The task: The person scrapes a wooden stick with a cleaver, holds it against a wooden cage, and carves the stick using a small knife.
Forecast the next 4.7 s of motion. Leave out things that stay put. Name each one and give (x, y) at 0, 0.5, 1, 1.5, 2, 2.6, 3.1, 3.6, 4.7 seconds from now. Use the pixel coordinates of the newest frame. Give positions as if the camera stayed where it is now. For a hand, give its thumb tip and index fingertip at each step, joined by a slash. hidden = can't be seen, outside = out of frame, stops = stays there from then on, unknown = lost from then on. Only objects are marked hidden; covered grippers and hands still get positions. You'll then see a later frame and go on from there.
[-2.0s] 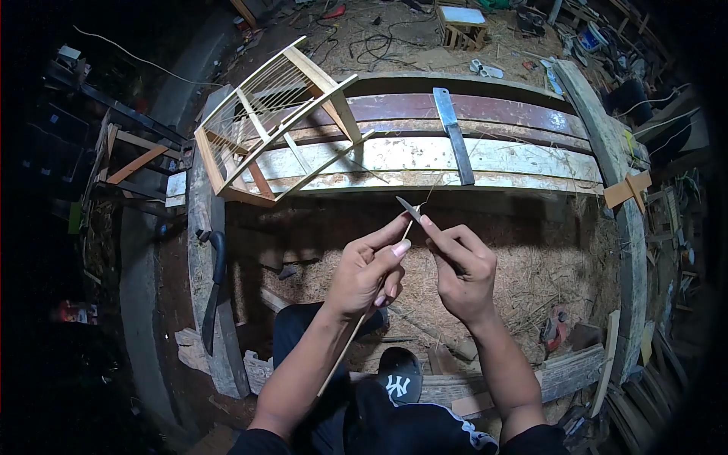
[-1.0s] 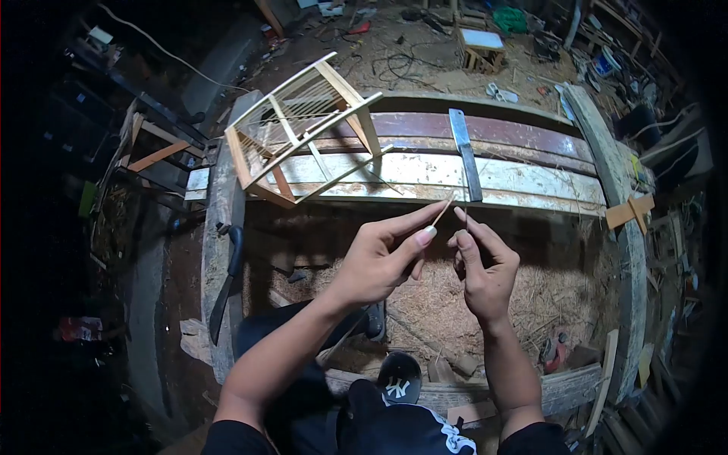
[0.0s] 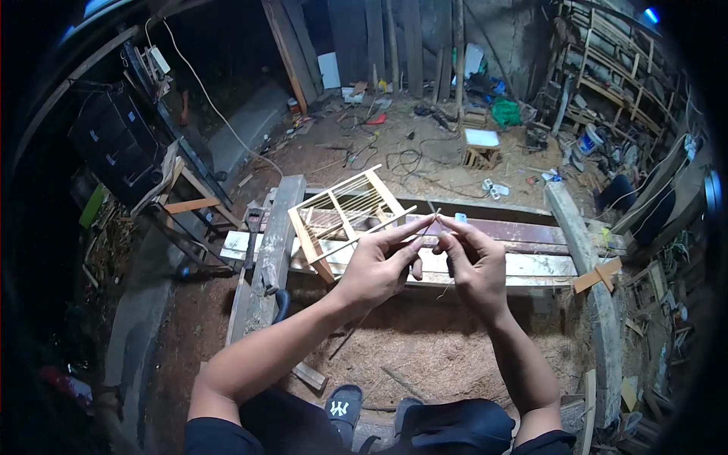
thin wooden stick: (384, 284) (373, 329) (355, 344) (370, 335) (367, 338) (363, 341) stops
small knife with dark handle: (442, 226) (421, 251) (397, 287) (431, 266) (405, 287) stops
left hand: (419, 245)/(431, 219) (393, 279)/(408, 249) (381, 296)/(400, 286) (390, 300)/(407, 281) (387, 301)/(404, 283) (384, 302)/(403, 279) (388, 305)/(405, 291) (388, 306)/(406, 296) (391, 308)/(405, 299)
right hand: (443, 239)/(439, 219) (424, 263)/(431, 257) (402, 296)/(403, 288) (436, 275)/(438, 272) (412, 298)/(410, 291) (414, 291)/(415, 286) (414, 295)/(414, 287) (418, 292)/(420, 288) (411, 294)/(413, 290)

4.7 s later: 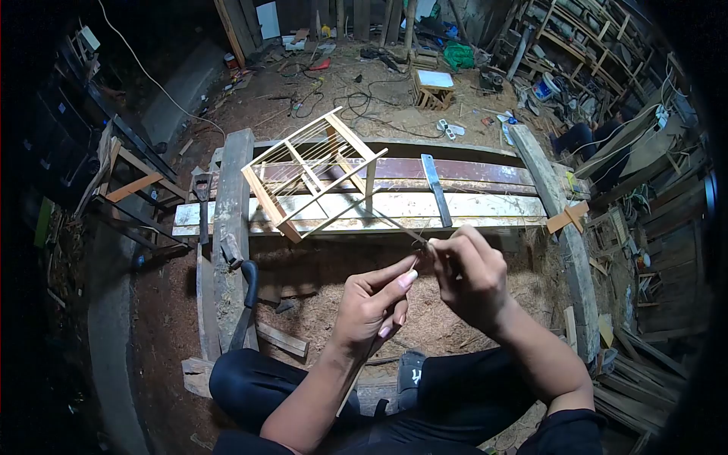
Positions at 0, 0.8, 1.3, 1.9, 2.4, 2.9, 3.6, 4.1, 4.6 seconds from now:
thin wooden stick: (382, 324) (381, 319) (380, 316) (383, 319) (382, 320) (381, 323) (377, 285) (366, 311) (366, 313)
small knife with dark handle: (430, 245) (422, 253) (432, 245) (442, 238) (438, 244) (465, 214) (430, 221) (389, 283) (408, 267)
left hand: (407, 274)/(417, 260) (409, 277)/(414, 255) (406, 276)/(415, 253) (409, 277)/(419, 257) (408, 277)/(420, 259) (408, 274)/(419, 255) (397, 255)/(406, 236) (378, 294)/(388, 280) (379, 292)/(388, 279)
right hand: (433, 256)/(437, 251) (437, 256)/(433, 246) (442, 254)/(438, 243) (452, 250)/(447, 239) (450, 258)/(447, 246) (466, 226)/(470, 221) (431, 241)/(426, 213) (403, 296)/(390, 281) (411, 278)/(411, 265)

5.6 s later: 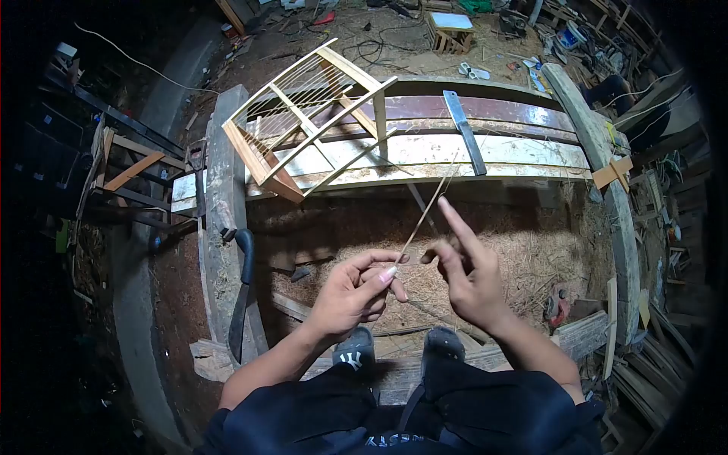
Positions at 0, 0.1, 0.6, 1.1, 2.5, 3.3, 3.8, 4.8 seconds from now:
thin wooden stick: (404, 250) (403, 251) (401, 249) (408, 253) (405, 245) (406, 250) (394, 241) (386, 231)
small knife with dark handle: (438, 235) (422, 247) (413, 263) (430, 242) (428, 241) (444, 223) (431, 243) (421, 268)
left hand: (390, 271)/(404, 259) (387, 270)/(398, 254) (388, 272)/(401, 264) (392, 277)/(403, 258) (389, 273)/(399, 259) (388, 276)/(399, 261) (382, 267)/(395, 254) (373, 261)/(386, 248)
right hand: (438, 248)/(439, 207) (429, 261)/(432, 222) (424, 276)/(416, 264) (438, 256)/(435, 240) (440, 259)/(431, 242) (452, 242)/(445, 218) (444, 263)/(434, 247) (438, 284)/(428, 273)

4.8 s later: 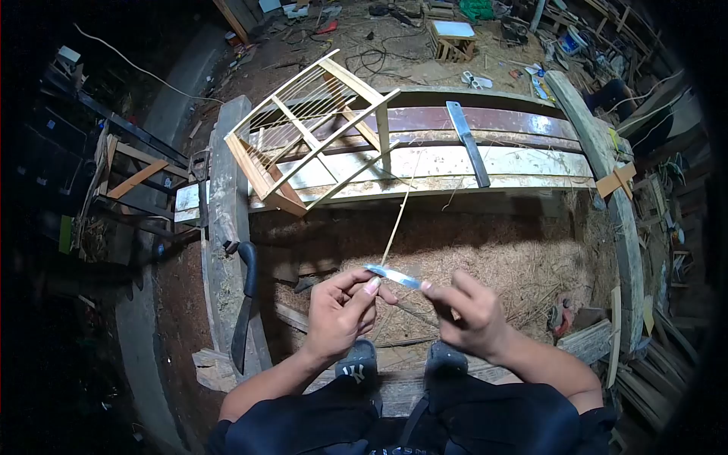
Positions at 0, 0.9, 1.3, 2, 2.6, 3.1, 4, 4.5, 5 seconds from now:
thin wooden stick: (388, 250) (389, 253) (388, 256) (387, 251) (387, 250) (391, 253) (412, 255) (405, 290) (371, 316)
small knife with dark handle: (423, 287) (420, 294) (435, 270) (438, 263) (440, 258) (449, 241) (491, 220) (462, 232) (438, 260)
left hand: (375, 281)/(389, 267) (377, 285)/(388, 269) (377, 284)/(390, 270) (376, 281)/(391, 268) (375, 281)/(391, 271) (377, 285)/(395, 276) (387, 301)/(394, 273) (401, 303)/(409, 277) (388, 292)/(398, 259)
right hand: (441, 303)/(430, 292) (440, 315)/(425, 299) (449, 291)/(439, 276) (445, 290)/(435, 272) (446, 280)/(439, 267) (455, 258)/(453, 244) (465, 221)/(463, 216) (436, 247)/(435, 251) (442, 280)/(433, 244)

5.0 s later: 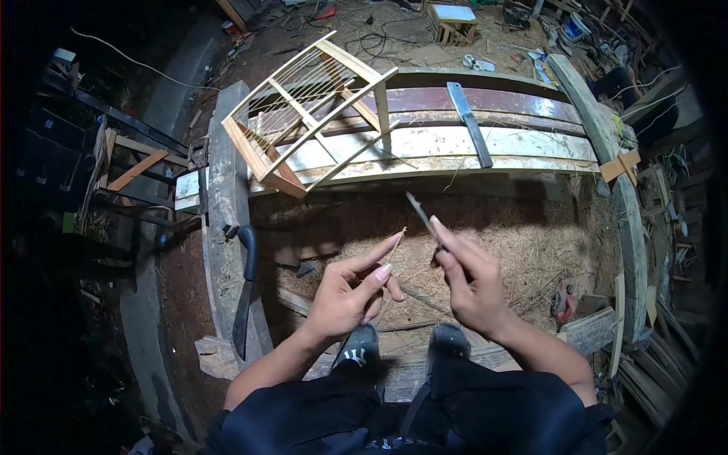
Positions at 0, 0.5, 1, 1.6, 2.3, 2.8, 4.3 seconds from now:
small knife with dark handle: (438, 237) (426, 254) (452, 229) (428, 254) (432, 256) (422, 267) (412, 281)
right hand: (442, 258)/(432, 220) (444, 281)/(421, 249) (465, 257)/(450, 215) (442, 278)/(419, 244) (438, 274)/(427, 237) (427, 285)/(410, 253) (423, 290)/(400, 268)

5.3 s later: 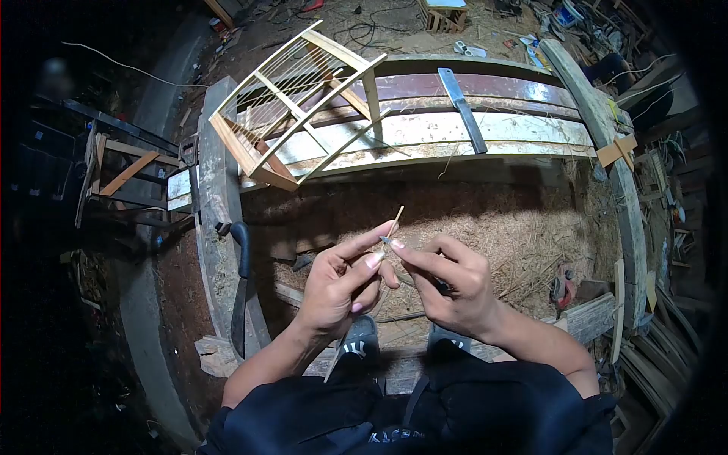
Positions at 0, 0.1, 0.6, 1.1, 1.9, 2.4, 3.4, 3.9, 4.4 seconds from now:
small knife with dark handle: (409, 257) (412, 254) (450, 226) (425, 252) (415, 268) (415, 264) (437, 242) (425, 264) (422, 255)
left hand: (375, 255)/(388, 224) (375, 255)/(388, 224) (377, 259)/(391, 226) (383, 271)/(396, 238) (383, 266)/(396, 233) (383, 266)/(397, 229) (386, 271)/(400, 231) (383, 268)/(397, 232) (384, 260)/(397, 231)
right hand: (415, 273)/(397, 245) (416, 266)/(398, 243) (444, 238)/(434, 207) (423, 261)/(415, 236) (413, 277)/(404, 259) (412, 273)/(404, 256) (428, 247)/(423, 230) (417, 262)/(413, 247) (417, 261)/(411, 247)

